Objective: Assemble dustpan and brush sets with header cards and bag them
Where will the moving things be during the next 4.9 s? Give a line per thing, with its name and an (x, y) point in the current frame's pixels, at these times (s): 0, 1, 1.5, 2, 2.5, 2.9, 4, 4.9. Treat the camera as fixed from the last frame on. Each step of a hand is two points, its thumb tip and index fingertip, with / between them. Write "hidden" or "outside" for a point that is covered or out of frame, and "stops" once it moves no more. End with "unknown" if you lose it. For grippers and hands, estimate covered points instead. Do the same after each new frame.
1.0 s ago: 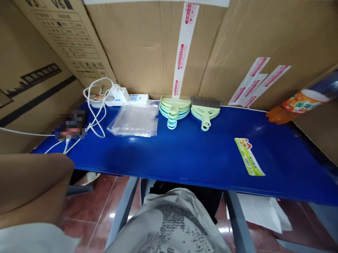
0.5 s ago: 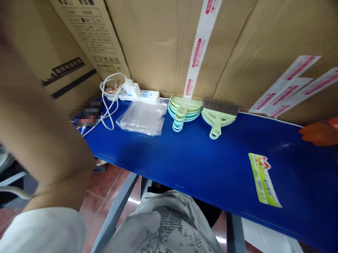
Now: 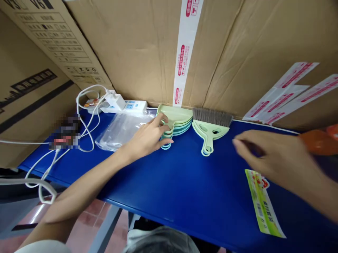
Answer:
light green dustpan: (175, 114) (177, 114) (165, 103) (183, 167) (171, 169) (170, 180) (170, 169) (170, 169)
light green dustpan: (175, 118) (175, 118) (175, 118) (175, 118) (168, 116) (166, 118) (229, 201) (231, 205)
left hand: (170, 140)/(168, 132) (170, 131)/(167, 132) (157, 126)/(153, 129) (185, 227)/(174, 225) outside/(175, 226) (173, 174)/(163, 175) (171, 143)/(170, 135) (171, 141)/(169, 142)
right hand: (235, 141)/(237, 140) (201, 147)/(205, 150) (203, 148)/(205, 149) (211, 145)/(207, 142) (165, 134)/(167, 134) (176, 134)/(176, 134) (221, 247)/(219, 240) (198, 148)/(209, 131)

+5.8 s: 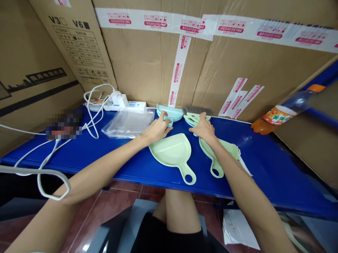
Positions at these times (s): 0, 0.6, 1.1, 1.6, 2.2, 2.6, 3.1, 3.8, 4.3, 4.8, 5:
light green dustpan: (172, 151) (172, 151) (172, 151) (174, 152) (164, 148) stops
light green dustpan: (219, 151) (219, 151) (219, 151) (221, 151) (207, 153) stops
stack of green and yellow header cards: (243, 163) (243, 163) (243, 163) (243, 163) (243, 163) (237, 167) (239, 163) (241, 167) (238, 163) stops
left hand: (171, 127)/(170, 125) (172, 128)/(169, 127) (172, 128)/(169, 125) (182, 153)/(182, 142) (177, 141)/(181, 141) (179, 142)/(181, 144) (188, 158)/(192, 156) (186, 139)/(190, 140) (158, 113)/(160, 113) (169, 123)/(168, 124) (162, 116)/(164, 118)
right hand: (191, 129)/(200, 117) (195, 124)/(206, 116) (191, 125)/(198, 120) (211, 140)/(214, 130) (206, 144)/(207, 138) (226, 158)/(233, 143) (232, 156)/(238, 149) (228, 153)/(230, 149) (200, 120)/(199, 116) (198, 128)/(196, 130) (203, 121)/(197, 119)

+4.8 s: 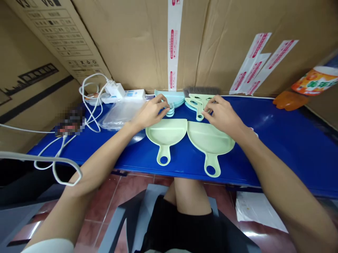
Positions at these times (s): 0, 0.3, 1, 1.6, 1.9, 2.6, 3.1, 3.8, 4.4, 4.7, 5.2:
light green dustpan: (166, 132) (166, 132) (165, 134) (167, 134) (165, 134) (165, 134) (165, 134) (170, 128) (179, 101) (177, 103) (174, 105)
green brush with gray bristles: (201, 100) (200, 91) (192, 90) (191, 84) (185, 93) (166, 131) (165, 133) (169, 122) (181, 101) (179, 105) (179, 106)
left hand: (167, 108)/(168, 110) (160, 101)/(163, 103) (179, 141)/(187, 137) (187, 143)/(195, 143) (142, 81)/(145, 89) (162, 107)/(164, 110) (161, 106)/(163, 108) (159, 99)/(160, 102) (166, 92)/(172, 99) (175, 104)/(169, 95) (175, 106)/(170, 99)
right hand: (202, 110)/(201, 113) (206, 99)/(200, 98) (208, 108)/(208, 108) (204, 106)/(205, 110) (193, 122)/(199, 126) (171, 168)/(163, 158) (168, 169)/(164, 165) (190, 125)/(187, 127) (210, 100)/(215, 104) (199, 103)/(200, 96) (194, 112)/(198, 110)

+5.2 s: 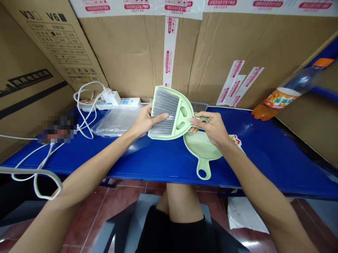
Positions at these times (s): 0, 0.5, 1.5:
light green dustpan: (170, 115) (155, 133) (161, 145)
green brush with gray bristles: (174, 115) (158, 134) (161, 145)
left hand: (171, 115)/(166, 109) (160, 124)/(164, 119) (164, 119)/(165, 115)
right hand: (187, 121)/(191, 120) (185, 120)/(185, 133) (191, 125)/(192, 120)

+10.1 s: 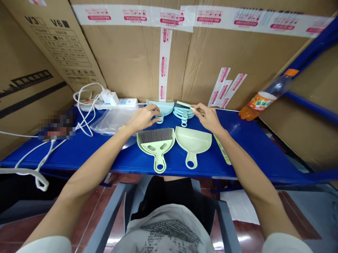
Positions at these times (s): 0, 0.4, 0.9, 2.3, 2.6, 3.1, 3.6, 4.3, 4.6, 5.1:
light green dustpan: (193, 141) (193, 141) (193, 141) (202, 98) (176, 109) (173, 104) (174, 102) (178, 117) (177, 119) (187, 138)
green brush with gray bristles: (185, 105) (198, 131) (190, 140) (193, 94) (176, 107) (175, 106) (176, 106) (180, 120) (180, 122) (188, 139)
left hand: (161, 119)/(160, 118) (160, 119)/(160, 118) (160, 118)/(161, 118) (158, 98)/(163, 108) (162, 103)/(165, 106) (168, 113)/(166, 101) (168, 114)/(166, 102) (170, 121)/(172, 107) (171, 124)/(174, 110) (175, 131)/(180, 119)
right hand: (192, 110)/(193, 110) (206, 157)/(199, 155) (184, 169)/(182, 152) (188, 139)/(191, 123) (191, 121)/(195, 110) (189, 113)/(190, 110) (186, 117)/(189, 116) (188, 114)/(188, 110) (187, 116)/(187, 115) (194, 128)/(193, 120)

